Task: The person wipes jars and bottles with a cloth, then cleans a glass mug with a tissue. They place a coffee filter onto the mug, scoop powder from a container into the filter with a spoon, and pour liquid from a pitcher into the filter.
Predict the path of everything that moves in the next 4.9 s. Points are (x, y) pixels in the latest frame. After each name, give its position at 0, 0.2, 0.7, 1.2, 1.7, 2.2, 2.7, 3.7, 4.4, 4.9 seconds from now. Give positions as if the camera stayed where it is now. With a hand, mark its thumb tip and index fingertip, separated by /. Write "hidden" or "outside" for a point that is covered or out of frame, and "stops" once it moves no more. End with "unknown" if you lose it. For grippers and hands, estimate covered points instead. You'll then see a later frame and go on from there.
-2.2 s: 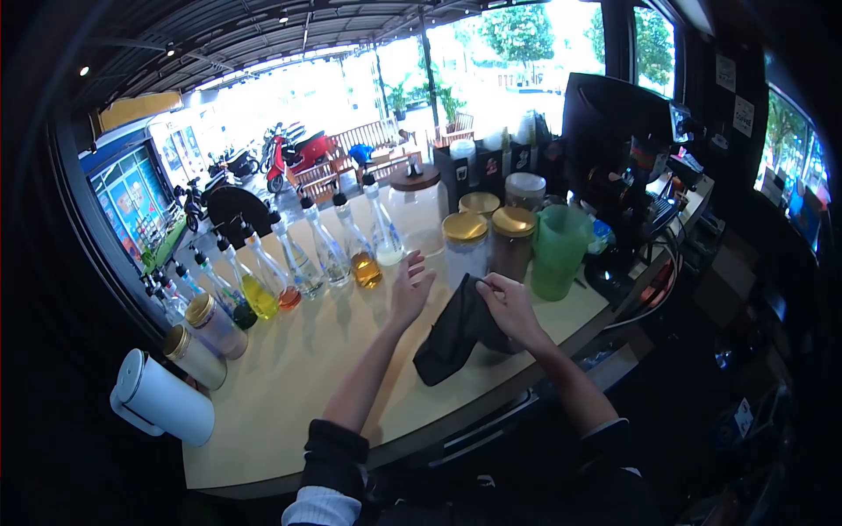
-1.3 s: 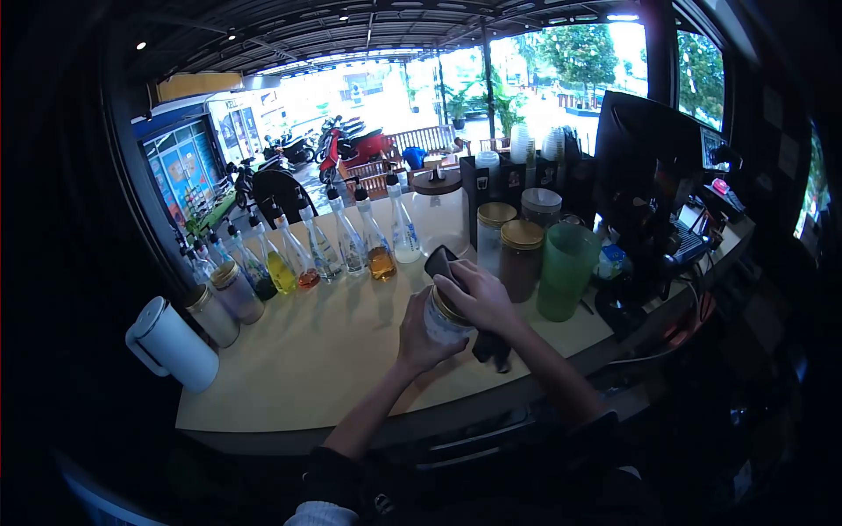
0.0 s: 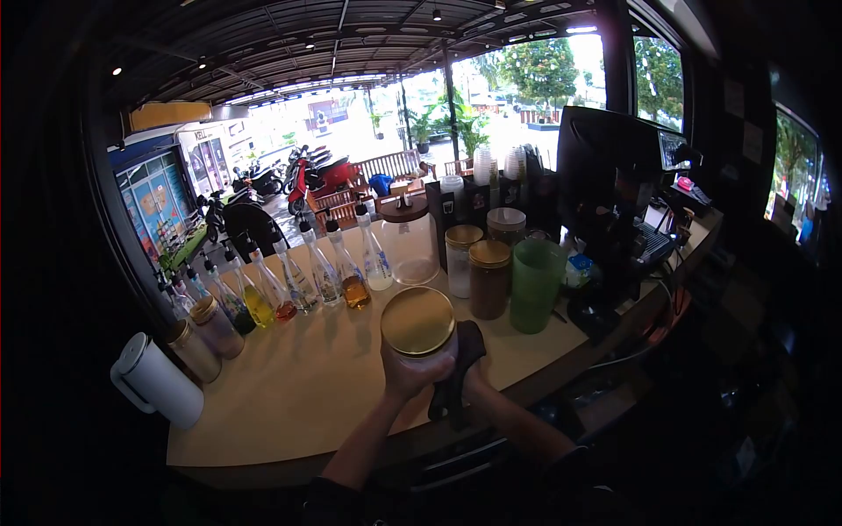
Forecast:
dark cleaning cloth: (463, 366) (453, 343) (330, 341) (343, 384) (343, 384) (343, 384) (343, 384) (492, 322) (482, 314) (405, 325)
gold-lidded jar dusted with pale powder: (421, 342) (415, 352) (321, 355) (226, 364) (210, 342) (209, 348) stops
gold-lidded jar of brown powder: (489, 279) (489, 279) (489, 279) (489, 279) (489, 279) (489, 279) (489, 279) (489, 270) (446, 303) (381, 329)
left hand: (452, 358)/(413, 312) (432, 373)/(401, 319) (347, 375)/(316, 328) (247, 370)/(214, 344) (218, 391)/(200, 372) (213, 401)/(201, 381) (235, 388)/(227, 367) (485, 290)/(459, 269) (471, 309)/(436, 291) (413, 338)/(375, 304)
right hand: (455, 325)/(443, 318) (436, 311)/(432, 298) (331, 355)/(329, 342) (288, 373)/(283, 338) (212, 368)/(224, 332) (213, 372)/(225, 338) (251, 381)/(254, 362) (497, 294)/(494, 285) (476, 311)/(483, 282) (389, 310)/(388, 288)

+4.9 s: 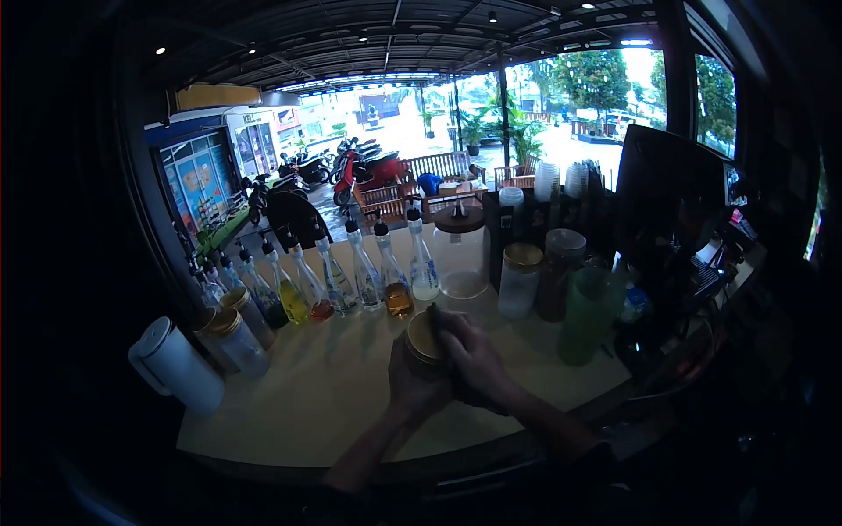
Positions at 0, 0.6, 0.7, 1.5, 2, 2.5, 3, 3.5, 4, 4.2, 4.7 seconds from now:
dark cleaning cloth: (454, 352) (467, 384) (478, 378) (499, 363) (474, 362) (462, 384) (470, 385) stops
gold-lidded jar of brown powder: (426, 352) (443, 347) (448, 349) (470, 358) (445, 350) (376, 351) (282, 345) (268, 315) stops
left hand: (460, 367)/(423, 324) (467, 370)/(430, 326) (474, 372)/(442, 326) (484, 378)/(455, 325) (467, 379)/(435, 328) (403, 376)/(358, 326) (287, 384)/(253, 340) (273, 416)/(264, 399) (275, 422)/(264, 397) (274, 421)/(263, 397) (274, 402)/(265, 382)
right hand: (438, 335)/(439, 309) (469, 347)/(468, 323) (483, 340)/(470, 329) (473, 340)/(474, 316) (479, 355)/(467, 335) (452, 369)/(464, 346) (291, 388)/(302, 336) (262, 337)/(282, 302) (265, 339)/(285, 304) (264, 338)/(288, 304) (281, 354)/(295, 329)

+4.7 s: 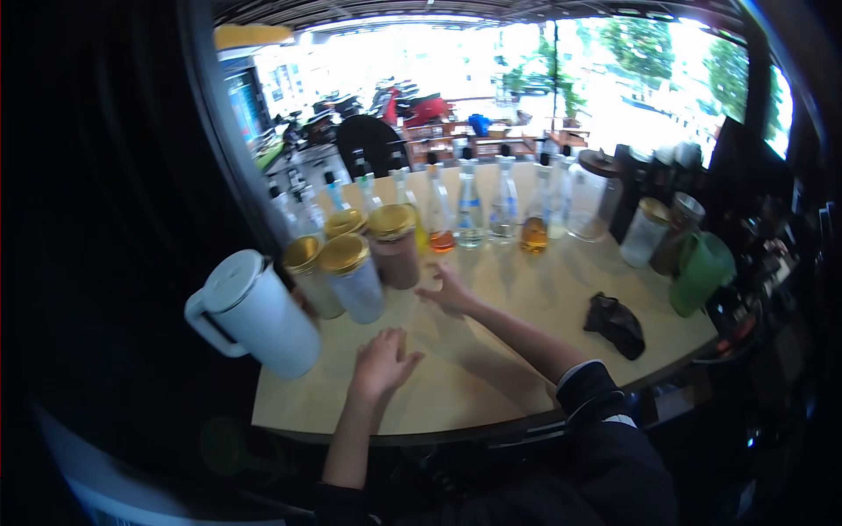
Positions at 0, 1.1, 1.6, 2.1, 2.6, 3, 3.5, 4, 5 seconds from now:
dark cleaning cloth: (614, 325) (614, 325) (608, 322) (599, 280) (605, 282) (588, 270) (610, 313) (648, 277) (592, 353)
gold-lidded jar of white powder: (645, 231) (641, 228) (589, 282) (572, 325) (583, 333) (585, 317) (607, 280) (624, 284) (604, 296)
left hand: (421, 352)/(400, 328) (658, 231)/(635, 202) (611, 293)/(581, 251) (581, 316)/(571, 281) (605, 322)/(577, 277) (601, 319)/(576, 271) (625, 297)/(592, 261) (640, 297)/(607, 258) (616, 306)/(574, 263)
right hand: (415, 292)/(428, 262) (673, 343)/(675, 334) (622, 326)/(625, 312) (612, 315)/(591, 302) (603, 343)/(594, 298) (591, 289)/(572, 268) (613, 274)/(593, 272) (646, 275)/(634, 255) (599, 279)/(572, 279)

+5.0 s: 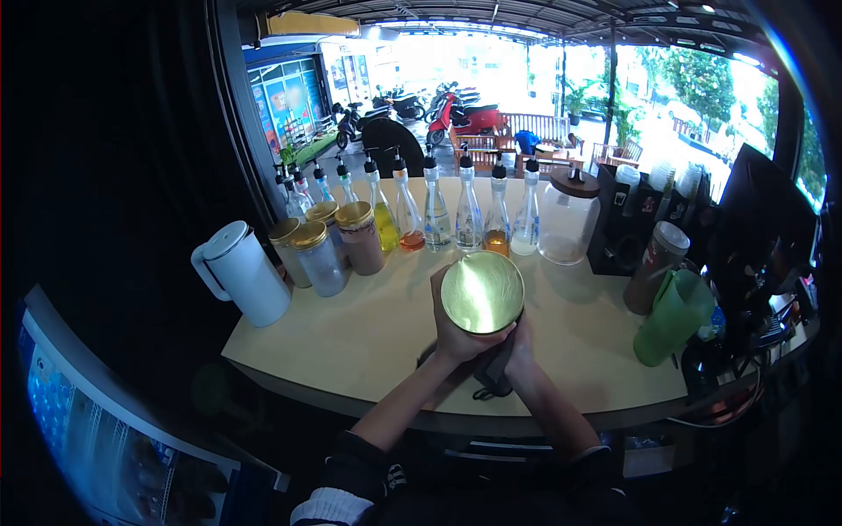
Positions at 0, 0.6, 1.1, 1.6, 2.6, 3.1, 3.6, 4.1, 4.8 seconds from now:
dark cleaning cloth: (491, 368) (495, 358) (480, 338) (480, 338) (534, 367) (610, 326) (608, 272) (606, 277) (451, 325)
gold-lidded jar of white powder: (482, 305) (381, 283) (359, 267) (351, 261) stops
left hand: (509, 323)/(463, 268) (395, 302)/(361, 254) (334, 298)/(305, 264) (310, 309)/(295, 287) (522, 337)/(532, 329) (626, 247)/(623, 251) (576, 170)/(572, 172) (536, 207)/(518, 185) (385, 319)/(385, 306)
right hand: (521, 296)/(494, 291) (491, 319)/(503, 309) (351, 292)/(373, 252) (340, 281)/(363, 245) (536, 363)/(542, 355) (612, 314)/(619, 289) (626, 273)/(629, 264) (664, 228)/(669, 220) (508, 321)/(508, 320)

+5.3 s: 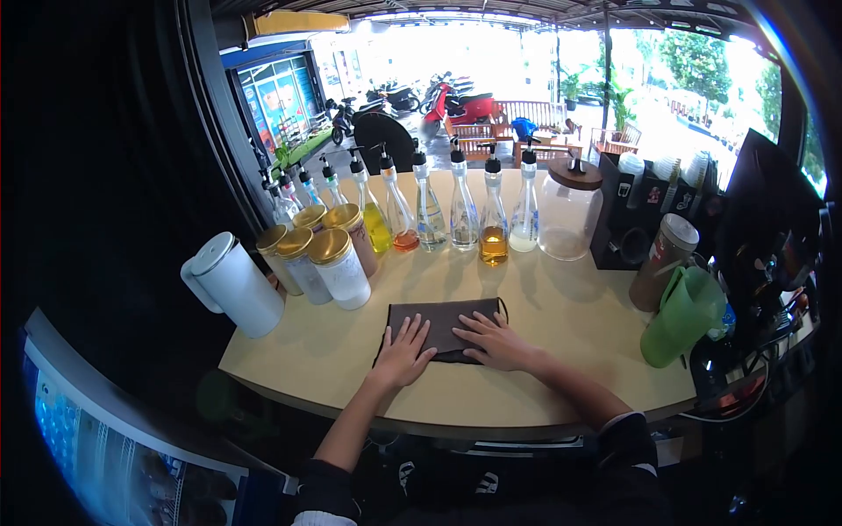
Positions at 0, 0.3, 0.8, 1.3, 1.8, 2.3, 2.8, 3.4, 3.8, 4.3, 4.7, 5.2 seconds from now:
dark cleaning cloth: (443, 329) (426, 315) (418, 304) (428, 304) (428, 304) (428, 304) (428, 304) (428, 304) (428, 304) (428, 304) (428, 304) (414, 298)
pump bottle of amber syrup: (493, 220) (493, 220) (493, 220) (495, 220) (565, 249) (620, 263) (624, 259) stops
pump bottle of clear syrup: (463, 209) (463, 209) (463, 209) (462, 208) (484, 213) (590, 265) (602, 275) stops
pump bottle of milky white syrup: (525, 209) (525, 209) (525, 209) (525, 209) (525, 209) (525, 209) (525, 209) (523, 210) (541, 251) (576, 298) (586, 291) (584, 305)
left hand: (434, 348)/(424, 319) (416, 336)/(410, 306) (415, 310)/(411, 285) (473, 190)/(448, 173) (498, 198)/(483, 187) (608, 254)/(593, 242) (620, 268)/(606, 252) (539, 222)/(516, 199) (551, 269)/(538, 240) (582, 322)/(568, 283) (554, 328)/(552, 291) (365, 331)/(364, 322)
right hand: (466, 351)/(457, 327) (445, 340)/(437, 315) (442, 278)/(451, 249) (486, 205)/(504, 191) (564, 231)/(578, 221) (621, 242)/(633, 231) (627, 234)/(643, 216) (629, 278)/(639, 265) (631, 305)/(640, 292) (606, 317)/(614, 302) (538, 324)/(539, 310) (396, 317)/(382, 300)

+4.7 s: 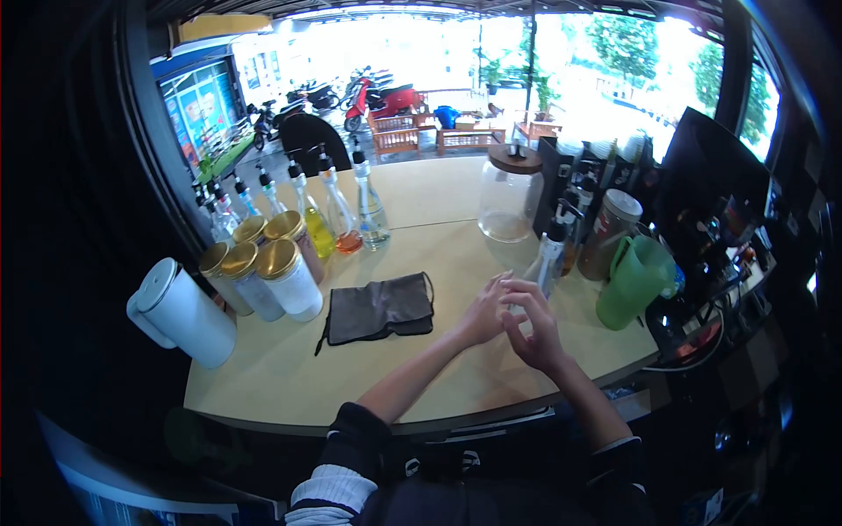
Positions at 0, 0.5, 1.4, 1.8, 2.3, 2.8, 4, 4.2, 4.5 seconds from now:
dark cleaning cloth: (380, 309) (369, 300) (435, 236) (454, 242) (462, 269) (418, 280) (417, 323) (358, 370) (262, 404)
left hand: (516, 309)/(509, 274) (329, 342)/(326, 333) (374, 316)/(372, 299) (375, 318)/(372, 298) unknown
right hand: (509, 308)/(508, 294) (355, 321)/(337, 306) (410, 231)/(412, 218) (426, 235)/(435, 220) (440, 254)/(463, 239) (390, 283)/(385, 263) (393, 329)/(387, 302) (332, 381)/(319, 352) (245, 420)/(229, 402)

